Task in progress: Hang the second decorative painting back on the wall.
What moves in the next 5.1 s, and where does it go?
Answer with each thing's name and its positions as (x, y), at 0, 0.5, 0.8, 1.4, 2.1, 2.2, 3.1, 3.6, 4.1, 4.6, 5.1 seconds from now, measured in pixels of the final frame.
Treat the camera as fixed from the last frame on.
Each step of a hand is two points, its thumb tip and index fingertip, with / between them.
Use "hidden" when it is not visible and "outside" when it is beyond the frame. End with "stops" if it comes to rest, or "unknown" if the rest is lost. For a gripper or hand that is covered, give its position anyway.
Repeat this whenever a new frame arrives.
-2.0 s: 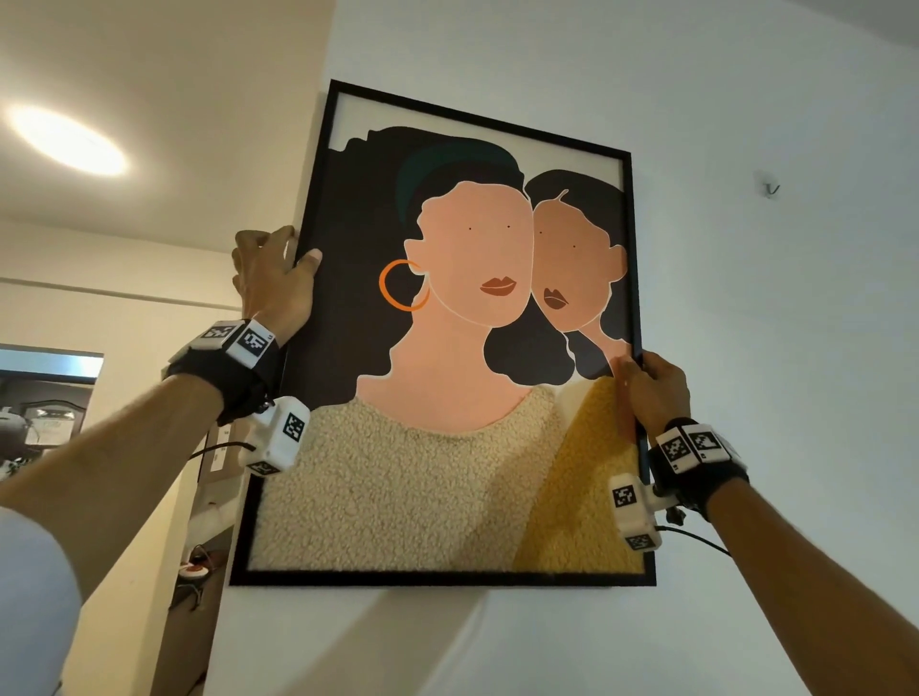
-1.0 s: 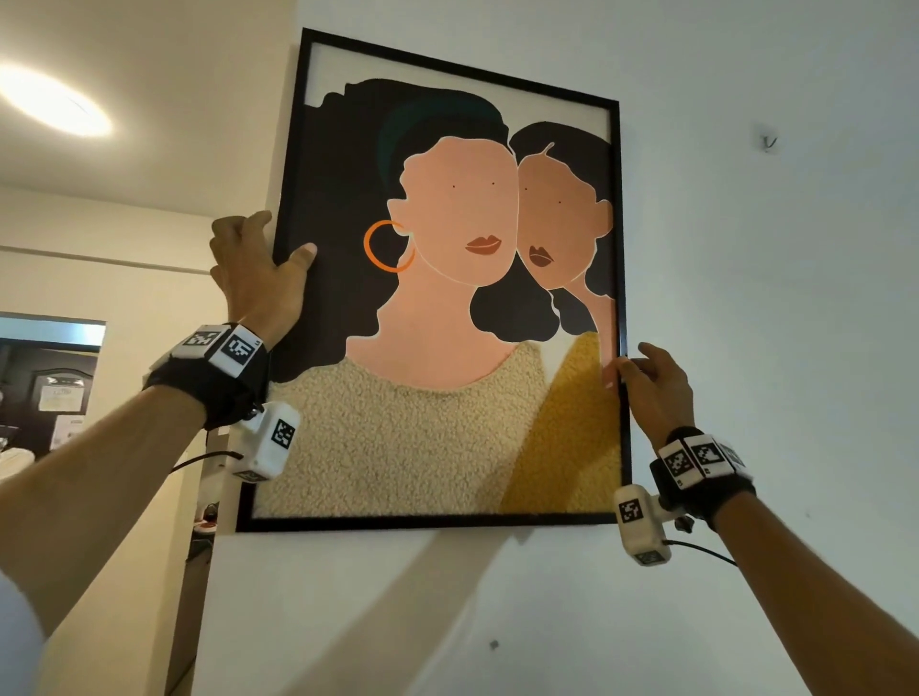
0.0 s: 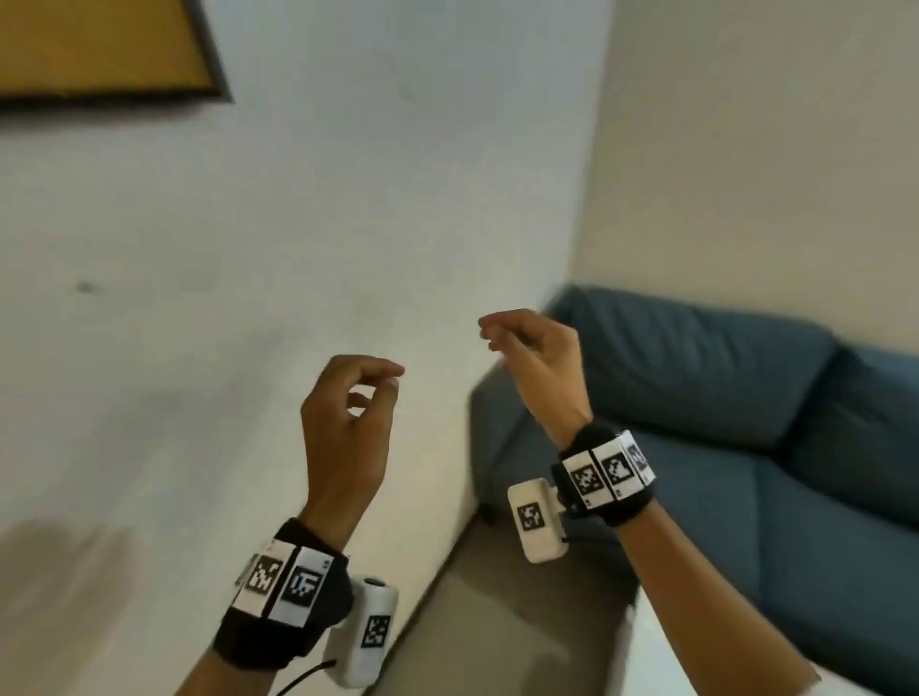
green leaf painting: hidden outside outside outside outside outside outside (690, 536) (587, 327) (574, 169) outside
left hand: (392, 382)/(404, 375) outside outside outside outside outside outside (561, 544)/(565, 544) (440, 355)/(443, 355) (423, 175)/(426, 184) outside
right hand: (497, 332)/(482, 326) outside outside outside outside outside outside (877, 636)/(866, 633) (755, 395)/(747, 386) (720, 214)/(723, 209) (632, 55)/(640, 45)

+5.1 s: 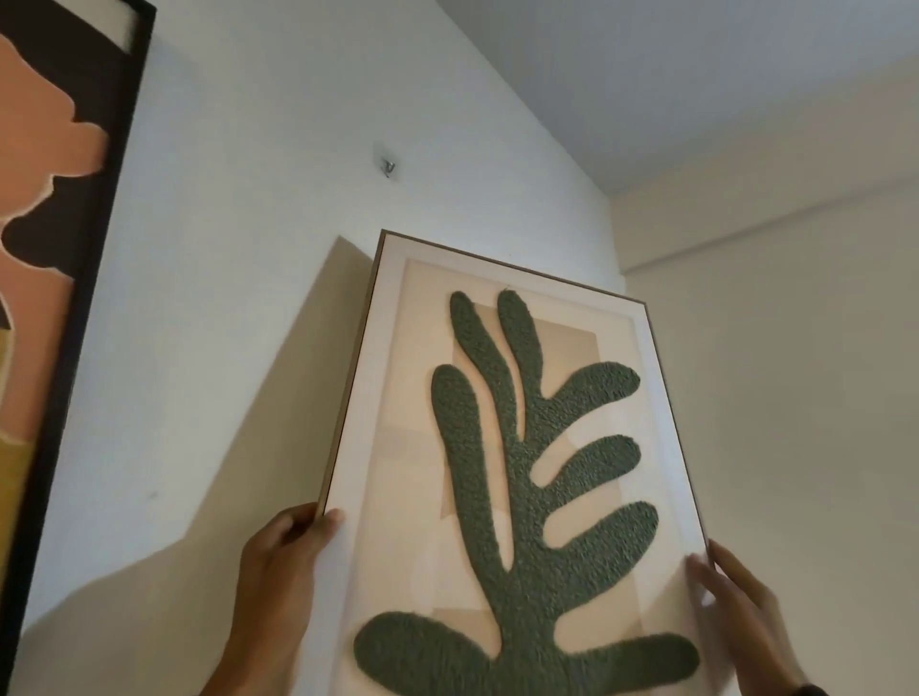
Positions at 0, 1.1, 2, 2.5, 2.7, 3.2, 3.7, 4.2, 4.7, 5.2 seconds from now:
green leaf painting: (517, 485) (374, 314) (376, 335) (369, 330) (368, 329) (383, 335) (383, 331) (386, 333) (392, 336) (396, 337)
left hand: (339, 516)/(341, 514) (207, 267)/(188, 236) (209, 308)/(210, 276) (215, 324)/(177, 281) (211, 337)/(171, 288) (257, 359)/(230, 306) (238, 364)/(202, 325) (243, 355)/(206, 311) (249, 361)/(187, 309) (255, 370)/(196, 328)
right hand: (693, 557)/(700, 538) (496, 362)/(492, 356) (483, 377)/(483, 394) (477, 384)/(478, 370) (476, 388)/(479, 373) (483, 400)/(492, 384) (480, 405)/(485, 389) (480, 409)/(486, 391) (484, 413)/(489, 401) (491, 417)/(491, 407)

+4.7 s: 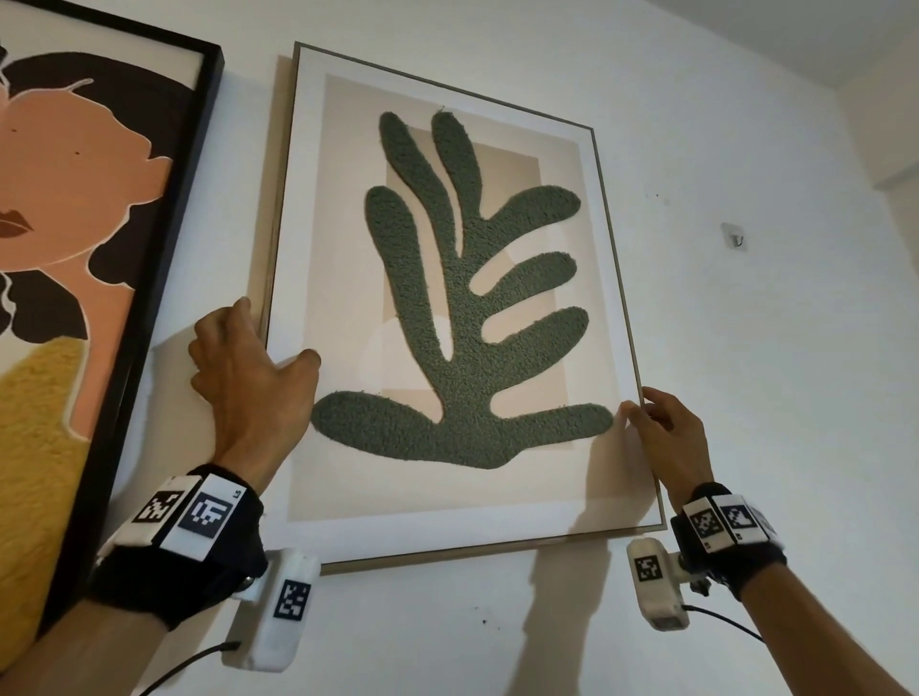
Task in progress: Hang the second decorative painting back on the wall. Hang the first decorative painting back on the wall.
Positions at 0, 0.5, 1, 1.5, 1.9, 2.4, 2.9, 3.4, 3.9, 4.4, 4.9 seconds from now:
left hand: (308, 352)/(246, 304) (315, 360)/(259, 323) (317, 366)/(279, 331) (314, 360)/(276, 324) (313, 363)/(251, 312) (362, 459)/(320, 392) outside unknown
right hand: (628, 403)/(637, 388) (639, 408)/(641, 395) (639, 416)/(634, 403) (634, 417)/(631, 422) (635, 419)/(637, 404) (676, 473)/(677, 455) outside unknown

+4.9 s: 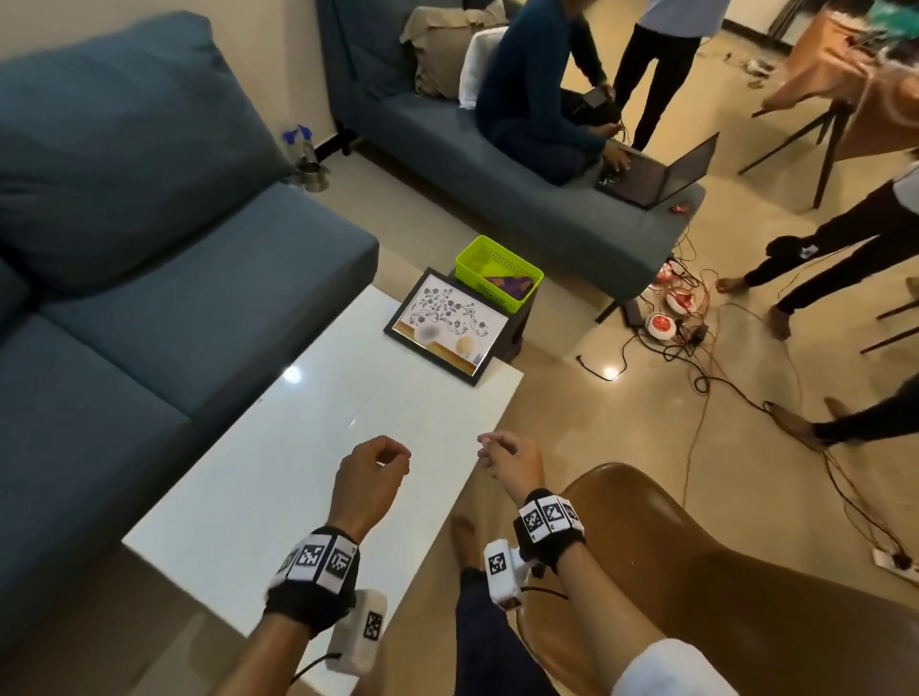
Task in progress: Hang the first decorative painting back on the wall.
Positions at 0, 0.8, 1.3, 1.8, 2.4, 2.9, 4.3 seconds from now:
small black-framed flower vase painting: (448, 324) (447, 331) (450, 341) (421, 383) (154, 539) outside hidden
left hand: (401, 458)/(411, 460) (448, 366)/(454, 367) (426, 347)/(427, 347) (343, 361)/(349, 369) outside unknown
right hand: (489, 444)/(477, 443) (489, 341)/(492, 350) (492, 348)/(492, 346) (486, 359)/(480, 364) (261, 488)/(244, 470) outside unknown

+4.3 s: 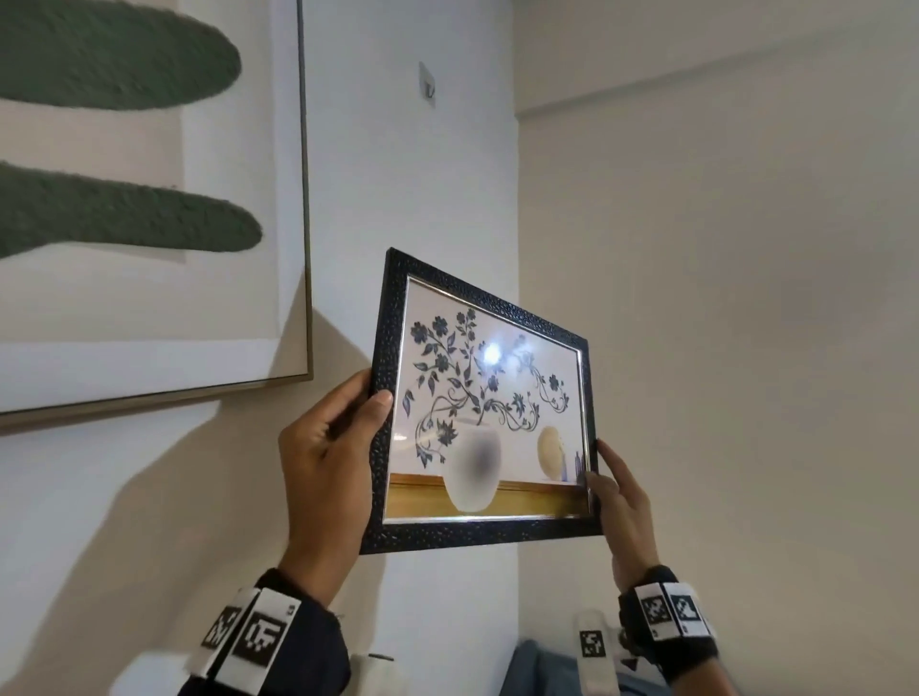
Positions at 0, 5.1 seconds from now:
small black-framed flower vase painting: (488, 410) (426, 133)
left hand: (385, 395)/(392, 364) (494, 202)/(438, 126)

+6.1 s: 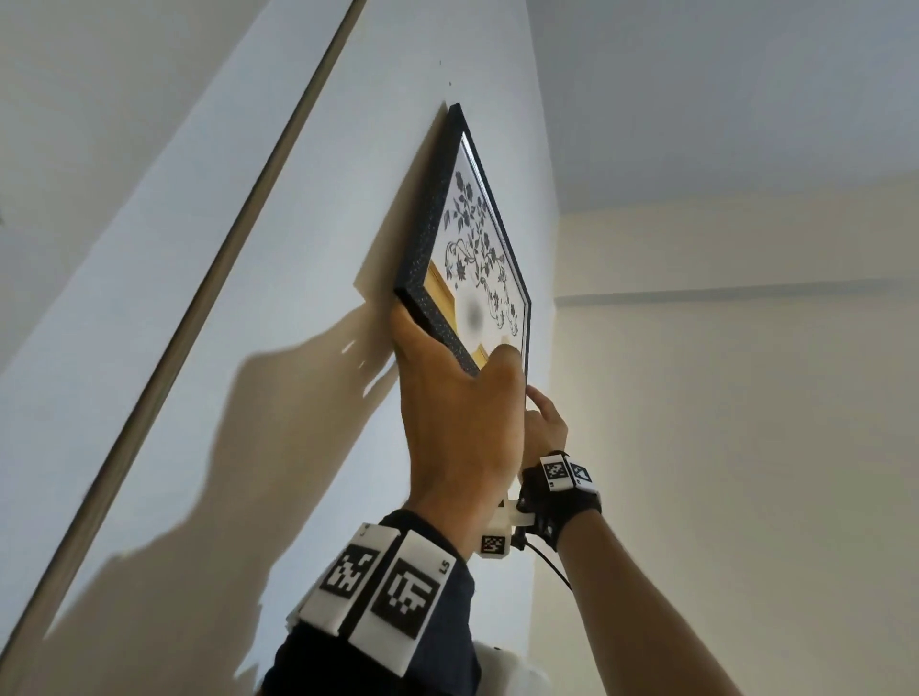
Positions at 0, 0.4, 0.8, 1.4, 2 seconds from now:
small black-framed flower vase painting: (474, 265) (469, 275) (471, 280) (476, 286) (480, 285)
left hand: (504, 357)/(437, 279) (474, 356)/(401, 264) (483, 357)/(407, 275) (483, 383)/(407, 302) (474, 389)/(401, 307)
right hand: (520, 419)/(523, 389) (499, 422)/(508, 391) (498, 424)/(504, 409) (494, 426)/(502, 413) (499, 433)/(508, 421)

